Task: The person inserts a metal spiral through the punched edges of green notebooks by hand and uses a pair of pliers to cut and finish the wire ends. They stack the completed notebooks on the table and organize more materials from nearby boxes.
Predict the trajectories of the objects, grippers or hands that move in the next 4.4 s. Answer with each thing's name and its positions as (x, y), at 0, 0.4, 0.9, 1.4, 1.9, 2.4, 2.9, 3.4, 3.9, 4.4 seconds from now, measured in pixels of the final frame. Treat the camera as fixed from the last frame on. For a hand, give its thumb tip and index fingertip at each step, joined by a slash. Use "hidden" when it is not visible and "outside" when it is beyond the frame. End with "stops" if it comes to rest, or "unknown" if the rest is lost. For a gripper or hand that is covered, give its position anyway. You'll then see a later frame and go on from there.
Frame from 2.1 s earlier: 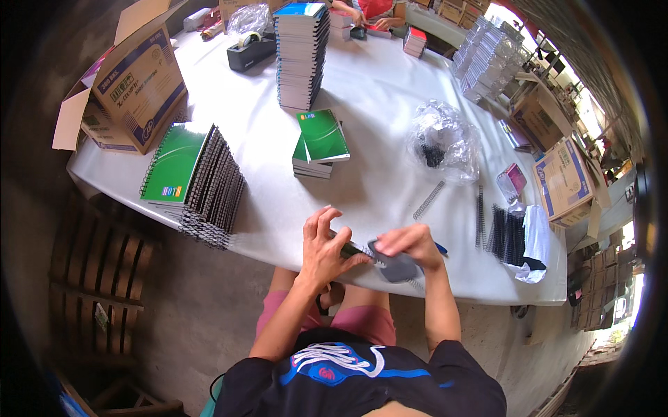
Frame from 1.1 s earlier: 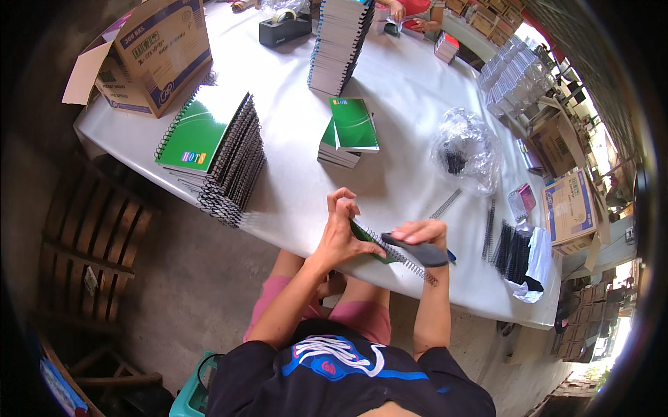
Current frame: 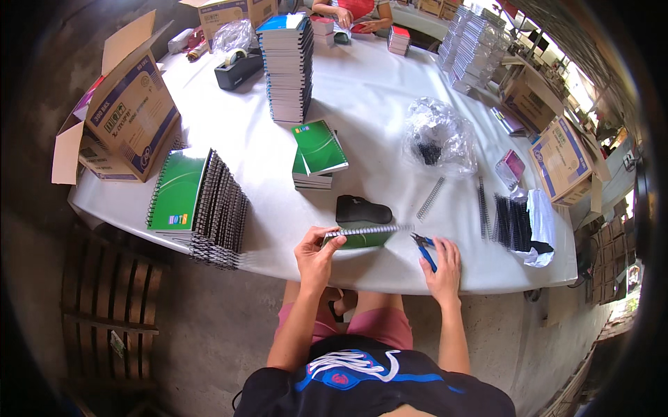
blue-handled pliers: (425, 248) (373, 260) (366, 287) (410, 258) stops
green notebook: (358, 239) (343, 229) (349, 220) (325, 229) (209, 162) (171, 195) (186, 190) (175, 190) stops
green notebook: (319, 146) (319, 146) (319, 146) (319, 146) (319, 146) (319, 146) (319, 146) (319, 146) (319, 146) (346, 235)
metal spiral coil: (369, 230) (356, 215) (362, 216) (325, 207) (206, 158) (200, 199) (200, 196) stops
left hand: (343, 236)/(336, 228) (337, 242)/(329, 228) (344, 248)/(335, 242) (296, 249)/(278, 237) (180, 281)/(115, 261) (143, 237)/(142, 209) (142, 219)/(161, 188) (132, 231)/(139, 200) (261, 307)/(235, 274) (358, 249)/(343, 220)
right hand: (422, 258)/(436, 237) (368, 276)/(369, 246) (367, 293)/(355, 269) (384, 249)/(397, 217) (203, 119)/(200, 82) (164, 162)/(132, 147) (211, 127)/(198, 142) (216, 133)/(222, 120) (330, 156)/(345, 148) (359, 237)/(363, 227)

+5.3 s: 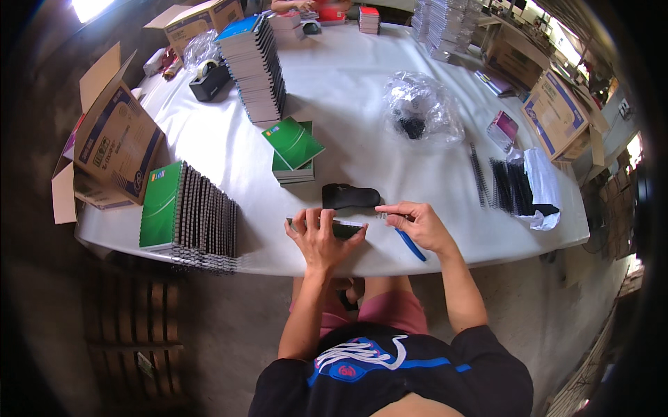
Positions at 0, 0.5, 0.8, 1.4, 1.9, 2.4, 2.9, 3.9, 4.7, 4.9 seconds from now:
black rubber pad: (350, 196) (350, 196) (350, 196) (354, 194) (381, 198) (404, 220) (356, 213) (369, 182) (366, 166) (366, 166)
blue-handled pliers: (410, 242) (410, 242) (410, 242) (410, 242) (410, 242) (410, 242) (410, 242) (410, 242) (380, 240) (375, 240)
green notebook: (336, 228) (334, 226) (336, 224) (342, 228) (344, 231) (343, 231) (348, 231) (346, 232) (352, 215) (346, 211)
metal spiral coil: (388, 216) (370, 223) (370, 224) (380, 237) (387, 246) (382, 240) (370, 232) (355, 226) (368, 207) (353, 205)
left hand: (360, 224)/(334, 219) (364, 228)/(338, 218) (366, 228)/(337, 216) (367, 233)/(331, 218) (368, 235)/(331, 224) (366, 239)/(331, 222) (363, 236)/(328, 214) (345, 225)/(314, 206) (349, 214)/(335, 217) (344, 220)/(334, 221)
right hand: (390, 217)/(382, 207) (376, 228)/(368, 219) (373, 224)/(363, 215) (378, 199)/(370, 189) (385, 210)/(377, 193) (381, 225)/(372, 225) (370, 210)/(362, 208) (381, 191)/(375, 177) (377, 260)/(373, 234) (375, 259)/(371, 234)

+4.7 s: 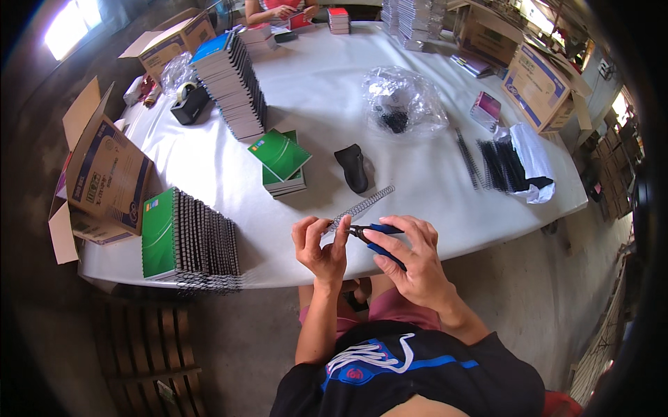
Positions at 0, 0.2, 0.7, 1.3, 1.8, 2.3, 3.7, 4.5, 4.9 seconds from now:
blue-handled pliers: (377, 239) (372, 239) (369, 268) (426, 212) stops
green notebook: (347, 218) (340, 215) (341, 207) (278, 239) (151, 230) (156, 236) stops
green notebook: (280, 154) (280, 154) (280, 154) (280, 154) (280, 154) (280, 154) (328, 238) (336, 236) (336, 237)
metal spiral coil: (361, 207) (346, 208) (347, 204) (272, 207) (139, 227) (145, 233) hidden hidden hidden
metal spiral coil: hidden hidden hidden hidden hidden hidden (453, 143) (380, 221) (374, 227)
left hand: (343, 218)/(330, 222) (340, 224)/(329, 227) (340, 227)/(329, 236) (246, 279)/(222, 269) (134, 264)/(133, 249) (138, 288)/(137, 253) (351, 230)/(322, 230) (360, 230)/(334, 225) (366, 237)/(334, 227)
right hand: (378, 259)/(370, 233) (375, 258)/(367, 234) (376, 259)/(354, 257) (338, 213)/(333, 170) (162, 190)/(161, 172) (175, 178)/(176, 162) (467, 154)/(461, 132) (380, 226)/(370, 219) (376, 230)/(363, 220)

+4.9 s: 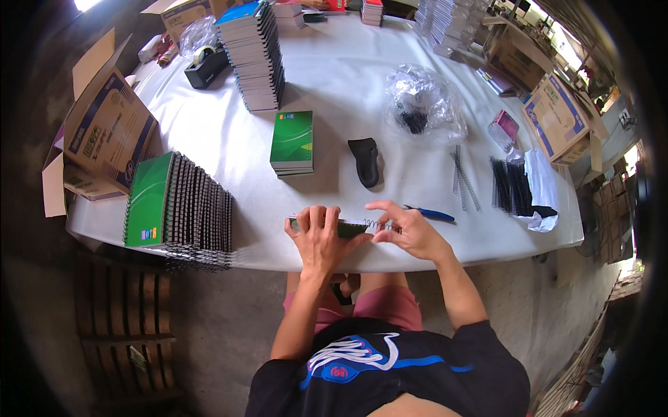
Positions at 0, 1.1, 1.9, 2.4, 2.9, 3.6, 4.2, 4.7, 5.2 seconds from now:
black rubber pad: (364, 162) (374, 222) (351, 211) (328, 235) (362, 177) stops
blue-handled pliers: (430, 214) (430, 214) (430, 214) (430, 214) (421, 221) (357, 255) (349, 282) (415, 240) (415, 240)
green notebook: (336, 227) (345, 233) (343, 230) (342, 240) (349, 231) (333, 214) (332, 205) (269, 263) (131, 210)
metal spiral coil: (378, 224) (403, 248) (371, 234) (365, 240) (358, 224) (343, 206) (341, 199) (254, 250) (144, 228)
left hand: (367, 232)/(337, 216) (368, 240)/(335, 225) (362, 239)/(320, 212) (356, 244)/(305, 213) (331, 227)/(322, 216) (327, 229)/(321, 211) (325, 227)/(314, 216) (224, 277)/(201, 252) (85, 266)/(65, 244)
right hand: (380, 227)/(368, 215) (390, 228)/(388, 221) (368, 219)/(357, 206) (346, 224)/(328, 214) (417, 232)/(427, 207) (356, 269)/(354, 238) (355, 278)/(345, 250) (371, 241)/(376, 193) (138, 175)/(135, 103)

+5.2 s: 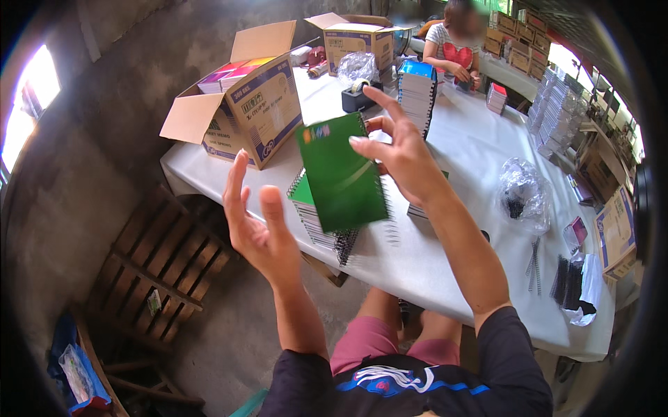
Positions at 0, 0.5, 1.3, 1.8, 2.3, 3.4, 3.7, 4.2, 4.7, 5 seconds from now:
green notebook: (342, 173) (325, 178) stops
green notebook: (429, 187) (429, 187) (432, 189) (437, 250) (443, 279) (439, 276) (440, 273) (441, 270) (441, 268) (447, 261)
metal spiral coil: (382, 188) (347, 194) (352, 183) stops
metal spiral coil: hidden hidden hidden hidden (534, 254) (472, 278) (469, 278) (469, 276) (471, 271) (481, 262)
left hand: (281, 185)/(252, 159) (294, 189)/(289, 172) (425, 258)/(415, 232) (449, 268)/(455, 239) (458, 290)/(442, 267) (457, 281)/(438, 271) (459, 285)/(439, 269) (453, 284)/(442, 253) (456, 280)/(441, 259) (466, 272)/(447, 247)
right hand: (353, 153)/(363, 103) (335, 161)/(347, 149) (439, 196)/(448, 195) (448, 265)/(449, 246) (531, 264)/(539, 253) (471, 282)/(468, 270) (466, 282)/(465, 271) (463, 277)/(463, 270) (468, 273)/(467, 264) (482, 260)/(483, 253)

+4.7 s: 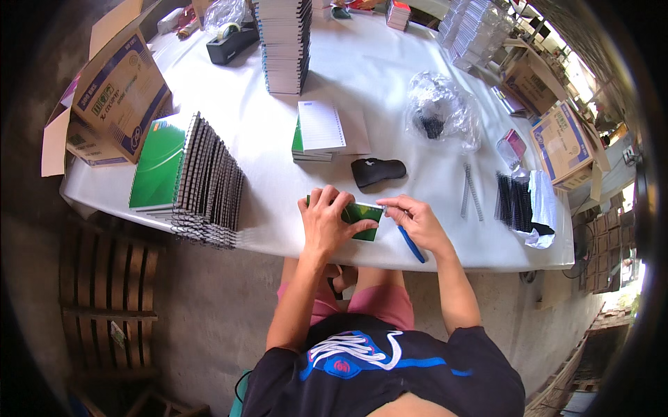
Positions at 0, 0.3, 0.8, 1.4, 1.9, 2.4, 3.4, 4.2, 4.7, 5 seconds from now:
green notebook: (350, 218) (355, 209) (326, 218) (301, 209) (301, 209) (301, 209) (283, 183) stops
green notebook: (322, 125) (322, 125) (322, 125) (318, 127) (322, 125) (323, 127) (374, 230) (371, 238) (371, 232) (366, 235)
metal spiral coil: (390, 212) (401, 199) (420, 177) hidden hidden hidden hidden (427, 234) (409, 233) (407, 230)
left hand: (374, 225)/(349, 205) (383, 215)/(353, 189) (350, 210)/(322, 199) (321, 145)/(305, 132) (325, 148)/(308, 134) (331, 154)/(305, 124) (313, 213)/(309, 184) (393, 239)/(371, 227) stops
right hand: (387, 215)/(383, 205) (401, 196)/(400, 189) (385, 188)/(379, 184) (351, 134)/(367, 130) (310, 117)/(325, 103) (325, 125)/(341, 117) (386, 234)/(384, 226) (419, 243)/(419, 213) (404, 238)/(403, 225) (406, 229)/(400, 223)

